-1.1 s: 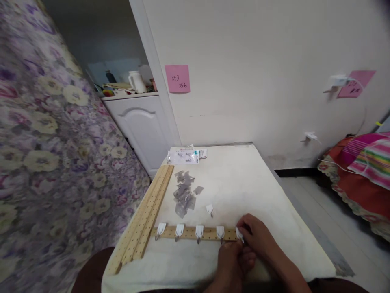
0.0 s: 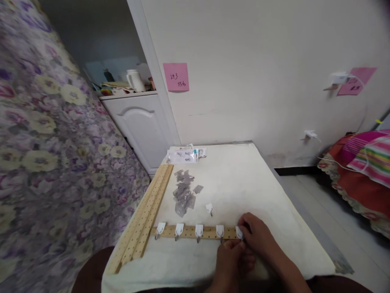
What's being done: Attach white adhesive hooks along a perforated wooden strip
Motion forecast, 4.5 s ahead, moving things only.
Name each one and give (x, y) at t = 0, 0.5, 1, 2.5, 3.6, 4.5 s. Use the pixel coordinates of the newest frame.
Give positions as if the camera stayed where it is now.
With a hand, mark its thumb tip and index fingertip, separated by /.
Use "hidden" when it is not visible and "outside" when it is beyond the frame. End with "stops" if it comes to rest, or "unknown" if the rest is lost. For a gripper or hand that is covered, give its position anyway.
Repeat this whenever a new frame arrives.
white adhesive hook: (209, 208) (209, 208) (209, 208) (209, 208) (209, 208) (216, 224)
left hand: (246, 242)/(245, 244) (247, 241)/(246, 245) (247, 240)/(246, 245) (201, 257)/(205, 241) (196, 237)/(202, 232) (212, 230)/(217, 231)
right hand: (244, 227)/(242, 229) (245, 227)/(243, 229) (243, 229)/(242, 228) (239, 226)/(241, 226) (237, 211)/(235, 213) (221, 234)/(222, 233)

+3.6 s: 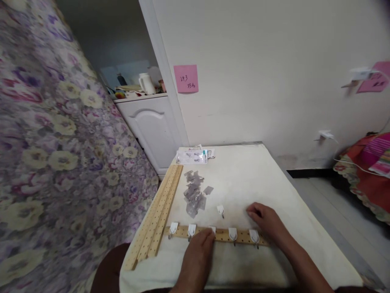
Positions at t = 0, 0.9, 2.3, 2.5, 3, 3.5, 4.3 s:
white adhesive hook: (221, 210) (230, 225) (274, 234) stops
left hand: (210, 238)/(215, 233) (227, 231)/(232, 233) (288, 259)/(281, 260) (290, 257)/(285, 257) (287, 245)/(287, 250) (287, 243)/(287, 248) (282, 245)/(285, 248)
right hand: (250, 213)/(248, 215) (236, 236)/(237, 235) (272, 226)/(275, 230) (273, 227)/(275, 231) (274, 227)/(275, 230) (272, 224)/(275, 231) (273, 230)/(272, 230)

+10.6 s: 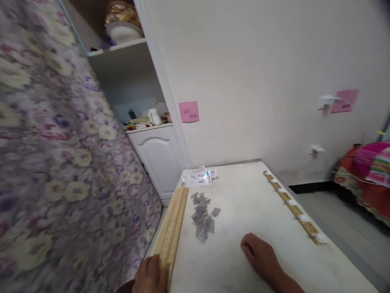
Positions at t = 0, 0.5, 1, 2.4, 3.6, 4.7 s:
plain perforated wooden strip: (177, 230) (177, 230) (177, 230) (177, 237) (180, 231) (237, 255)
left hand: (162, 266)/(158, 259) (177, 274)/(169, 257) (183, 265)/(174, 248) outside (175, 258)/(178, 241) (197, 268)/(208, 252)
right hand: (246, 245)/(245, 249) (244, 249)/(245, 253) (244, 248)/(245, 253) (245, 251)/(246, 255) (244, 249)/(245, 255) (252, 260)/(247, 248)

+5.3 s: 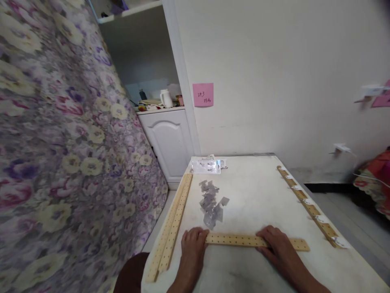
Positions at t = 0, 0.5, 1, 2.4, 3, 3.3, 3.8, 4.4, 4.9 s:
plain perforated wooden strip: (246, 241) (248, 241) (245, 239) (237, 243) (244, 242) stops
clear adhesive hook: hidden hidden hidden (196, 224) (207, 221) (203, 226) (199, 242) (197, 248) (200, 252)
left hand: (203, 243)/(209, 233) (200, 240)/(203, 230) (198, 240)/(203, 230) (187, 245)/(191, 227) (187, 240)/(191, 227) (185, 238)/(190, 229) (189, 243)/(193, 257) (190, 240)/(188, 254) (196, 247)/(195, 260)
right hand: (261, 247)/(257, 239) (260, 246)/(257, 238) (259, 245)/(257, 241) (219, 251)/(216, 243) (215, 225)/(216, 228) (211, 229)/(210, 233) (209, 244)/(205, 247) (207, 257)/(204, 254) (202, 243)/(204, 246)

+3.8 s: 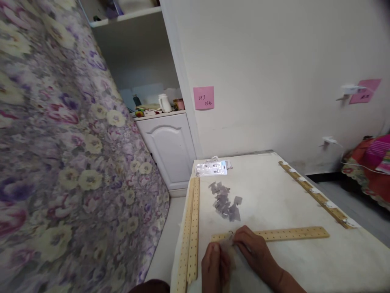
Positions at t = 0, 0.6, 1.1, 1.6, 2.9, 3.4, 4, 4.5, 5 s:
clear adhesive hook: (227, 242) (226, 248) (229, 252) (228, 249) (215, 240) stops
left hand: (219, 245)/(223, 258) (217, 242)/(217, 257) (224, 248)/(225, 261) (223, 245)/(227, 254) (216, 249)/(213, 244) (215, 247)/(214, 241) stops
right hand: (238, 242)/(234, 246) (237, 257)/(233, 254) (230, 243)/(232, 245) (231, 245)/(234, 246) (220, 232)/(219, 233) (221, 232)/(219, 234) (219, 232)/(219, 233) (218, 236)/(219, 234) (217, 238)/(218, 233)

